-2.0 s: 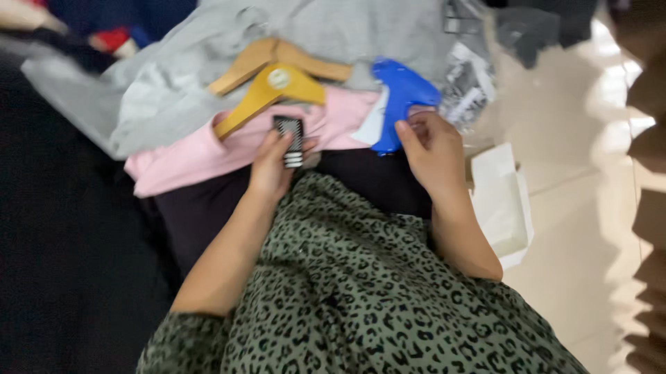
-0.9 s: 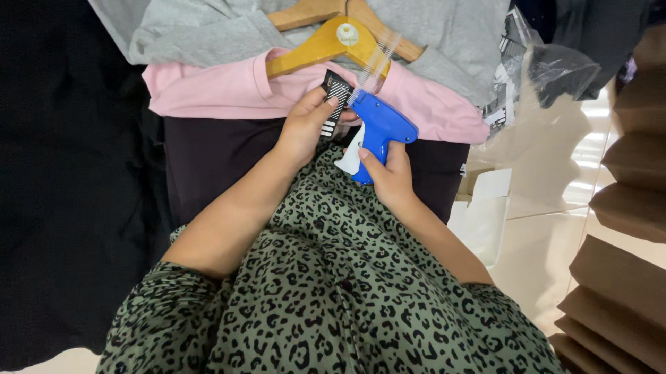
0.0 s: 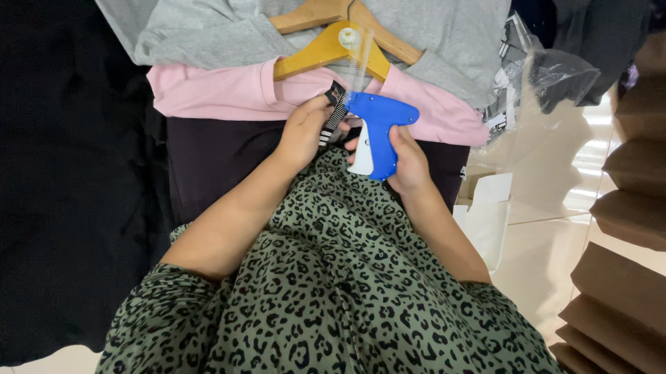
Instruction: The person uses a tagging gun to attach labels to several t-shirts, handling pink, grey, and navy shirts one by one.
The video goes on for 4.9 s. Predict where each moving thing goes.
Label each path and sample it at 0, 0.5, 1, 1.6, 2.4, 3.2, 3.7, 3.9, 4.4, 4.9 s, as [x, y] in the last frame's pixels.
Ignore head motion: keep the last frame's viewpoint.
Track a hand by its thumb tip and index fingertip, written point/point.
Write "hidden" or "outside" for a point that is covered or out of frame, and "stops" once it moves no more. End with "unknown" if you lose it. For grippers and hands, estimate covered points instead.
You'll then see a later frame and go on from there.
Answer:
blue tagging gun: [379, 125] [383, 125] [383, 126] [389, 126] [626, 162] [555, 142] stops
pink t-shirt with portrait print: [291, 96] [292, 96] [293, 98] [299, 97] [294, 101] [296, 100] [313, 101] [324, 100] [332, 109] [334, 116]
yellow wooden hanger: [344, 44] [344, 44] [344, 44] [344, 44] [344, 44] [344, 44] [357, 56] [369, 61] [334, 124] [325, 149]
grey t-shirt: [302, 26] [302, 26] [302, 26] [302, 26] [302, 26] [302, 26] [302, 26] [302, 26] [302, 26] outside
light wooden hanger: [344, 9] [344, 9] [344, 9] [344, 9] [344, 9] [344, 9] [344, 9] [344, 9] [344, 9] [366, 4]
black and white striped tag: [334, 112] [333, 115] [341, 118] [344, 122] [355, 120] [336, 118] [370, 105] [370, 105] hidden hidden
left hand: [334, 119]/[350, 107] [332, 111]/[340, 112] [338, 123]/[342, 116] [337, 121]/[341, 115] [301, 107]/[298, 111] [331, 122]/[317, 105] [351, 138]/[339, 109] [372, 190]/[381, 185] [244, 96]/[250, 105] [245, 110]/[248, 123]
right hand: [393, 134]/[371, 128] [404, 130]/[367, 135] [397, 131]/[370, 133] [400, 133]/[368, 136] [560, 153]/[560, 152] [435, 116]/[453, 116] [428, 141]/[446, 140] [441, 133]/[458, 136] [409, 169]/[431, 164] [441, 102]/[461, 87]

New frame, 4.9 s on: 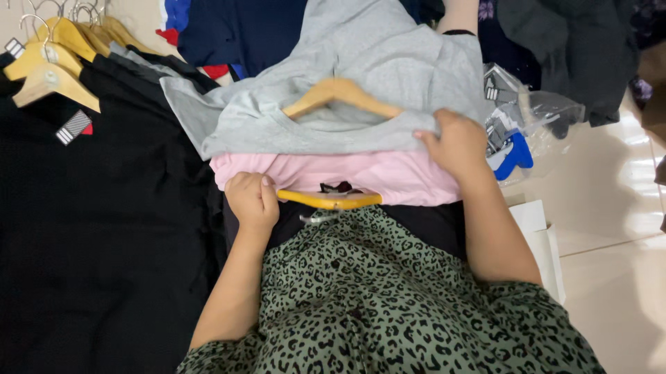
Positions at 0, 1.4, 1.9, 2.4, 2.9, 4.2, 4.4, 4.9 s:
pink t-shirt with portrait print: [338, 173] [292, 176] [350, 184] [277, 214] [348, 167] [260, 143] [192, 115] [105, 87]
yellow wooden hanger: [331, 201] [310, 60] [354, 1] [529, 12] [519, 145] hidden outside outside
grey t-shirt: [359, 78] [356, 154] stops
light wooden hanger: [338, 90] [368, 16] stops
black and white striped tag: hidden [233, 161] [271, 117] [407, 51] [479, 157] hidden [203, 19] outside
left hand: [266, 185]/[271, 194] [248, 159]/[225, 139] [305, 119]/[298, 102] [163, 189]/[167, 173] [223, 212]/[182, 214] [20, 246]/[16, 219] outside [91, 277]/[60, 253]
right hand: [422, 141]/[436, 125] [387, 226]/[372, 233] [440, 199]/[392, 173] [543, 156]/[521, 120] [556, 170]/[546, 149] [482, 107]/[477, 87] [450, 53]/[436, 44] [326, 76]/[328, 67]

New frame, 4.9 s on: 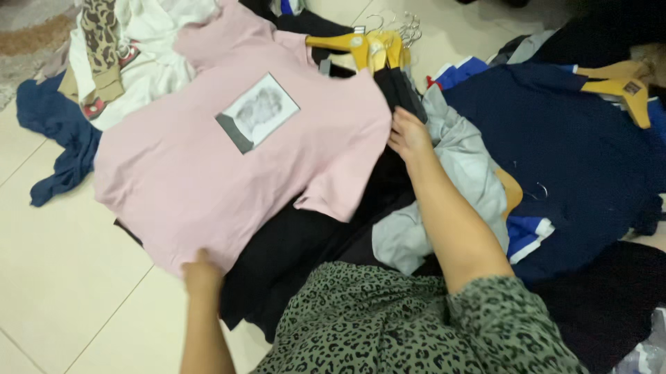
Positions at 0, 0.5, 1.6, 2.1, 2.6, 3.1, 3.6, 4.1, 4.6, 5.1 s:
pink t-shirt with portrait print: [234, 140] [199, 220] [225, 235] stops
yellow wooden hanger: [354, 45] [185, 135] [185, 135] [185, 135] [185, 135] [185, 135] [185, 135] [185, 135] [185, 135] hidden
grey t-shirt: [453, 187] [453, 187] [377, 168] [389, 138] [400, 146] [411, 154] [409, 160] [421, 159] [410, 171] [417, 169]
light wooden hanger: [510, 190] [510, 190] [410, 121] [440, 52] [427, 143] [413, 234] [414, 238] [409, 227] [385, 234] [385, 230]
black and white striped tag: [326, 68] [225, 170] stops
left hand: [219, 273]/[204, 253] [318, 208]/[318, 203] [389, 222]/[374, 192] [378, 216]/[365, 190] [350, 199]/[338, 173] [362, 214]/[357, 203] [367, 214]/[363, 212] [362, 211]/[368, 215] [336, 216]/[337, 215] [350, 225]/[351, 212]
right hand: [392, 113]/[396, 104] [486, 169]/[505, 168] [417, 165]/[422, 171] [444, 110]/[446, 109] unknown

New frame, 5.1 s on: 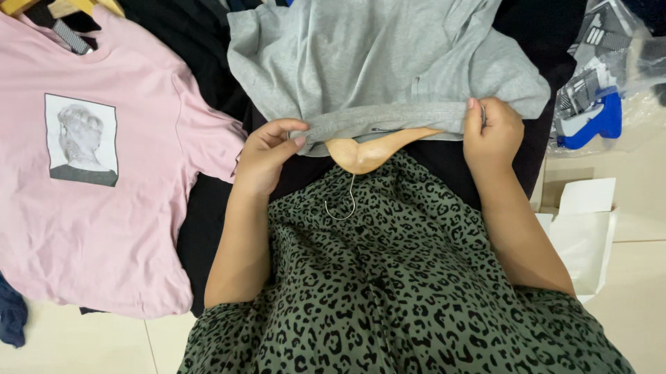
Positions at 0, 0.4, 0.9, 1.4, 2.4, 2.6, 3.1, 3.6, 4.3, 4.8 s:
grey t-shirt: [380, 68] [378, 74] [377, 74] [379, 73] [376, 78] [378, 79] [375, 82] [382, 69] outside [391, 13]
light wooden hanger: [358, 157] [357, 156] [358, 156] [357, 155] [357, 154] [355, 156] [371, 149] [373, 162] [362, 156] [347, 160]
left hand: [307, 145]/[307, 127] [307, 140]/[308, 134] [319, 153]/[317, 139] [318, 151]/[317, 142] [296, 164]/[292, 145] [285, 167]/[284, 153] [361, 185]/[383, 172] [372, 145]/[365, 142] [315, 124]/[322, 125] [297, 146]/[310, 126]
right hand: [477, 104]/[476, 119] [477, 104]/[473, 120] [478, 104]/[474, 121] [480, 104]/[475, 121] [477, 103]/[474, 118] [475, 104]/[474, 118] [472, 108]/[474, 122] [504, 106]/[505, 137] [636, 107]/[640, 90] [582, 90]/[607, 91]

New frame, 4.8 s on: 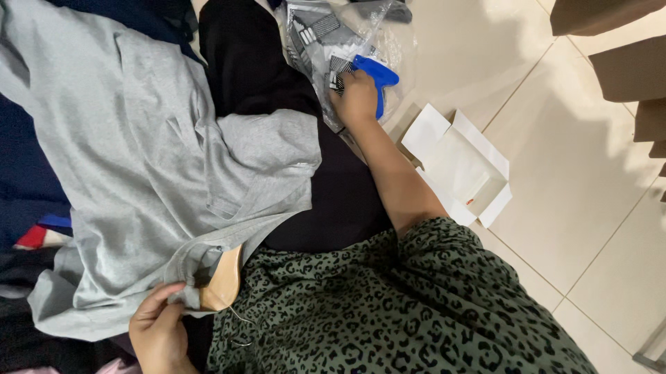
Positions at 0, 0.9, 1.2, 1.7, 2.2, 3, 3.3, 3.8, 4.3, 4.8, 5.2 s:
blue tagging gun: [377, 79] [377, 79] [377, 79] [377, 79] [373, 71] [281, 228] [272, 246] [273, 239] [298, 233] [295, 212] [289, 231]
grey t-shirt: [161, 171] [155, 176] [170, 207] [189, 185] [166, 172] [168, 205] [168, 205] [168, 205] [168, 205] [168, 205] [176, 222]
light wooden hanger: [222, 289] [224, 285] [221, 285] [235, 265] [233, 272] [212, 284] [212, 284] [212, 284] [212, 284] [212, 284] [230, 277]
black and white striped tag: [337, 81] [348, 74] [244, 207] [203, 258] [180, 270] [180, 301] [179, 313] [188, 330] [224, 300] [245, 260] [240, 282]
left hand: [184, 312]/[178, 291] [187, 306]/[187, 284] [189, 292]/[199, 278] [205, 266]/[208, 270] [179, 279]/[179, 282] [197, 294]/[179, 291] [192, 305]/[179, 302] [204, 307]/[191, 307] [235, 302]/[233, 292] [195, 289]/[172, 288] [204, 277]/[209, 272]
right hand: [330, 94]/[342, 82] [364, 82]/[363, 84] [275, 207]/[285, 213] [246, 261]/[240, 256] [354, 92]/[389, 85] [264, 269]/[261, 255] [249, 294]/[253, 283] [251, 286]/[255, 280] [294, 251]/[259, 272] [281, 223]/[275, 254] [271, 241]/[267, 278]

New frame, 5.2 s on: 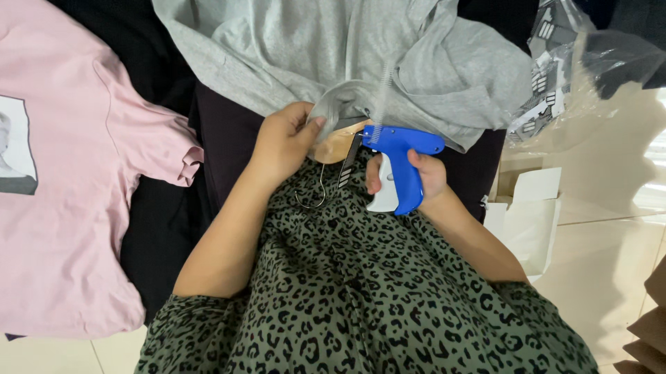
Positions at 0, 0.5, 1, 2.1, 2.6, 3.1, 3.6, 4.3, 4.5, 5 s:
blue tagging gun: [400, 160] [390, 156] [391, 154] [383, 158] [382, 161] [383, 158] [379, 155] [621, 147] [589, 114] [591, 96]
grey t-shirt: [349, 57] [356, 65] [357, 67] [358, 67] [360, 70] [360, 70] [352, 58] [367, 17] [369, 10] [356, 35]
light wooden hanger: [333, 148] [326, 150] [327, 151] [345, 155] [338, 155] [337, 154] [346, 151] [334, 138] [330, 144] [338, 147]
black and white striped tag: [349, 161] [338, 156] [341, 154] [337, 167] [345, 169] [346, 168] [327, 163] [312, 147] stops
left hand: [321, 126]/[324, 125] [319, 129]/[327, 125] [322, 132]/[331, 129] [335, 147]/[337, 143] [338, 149]/[340, 145] [338, 150]/[338, 144] [332, 136]/[333, 133] [286, 126]/[284, 128] [288, 132]/[288, 131] [296, 142]/[293, 140]
right hand: [415, 158]/[369, 179] [405, 156]/[363, 177] [406, 153]/[368, 179] [391, 162]/[349, 162] [378, 171]/[353, 188] [382, 162]/[350, 169] [376, 158]/[348, 172] [601, 139]/[607, 127] [568, 125]/[574, 130] [417, 145]/[418, 125]

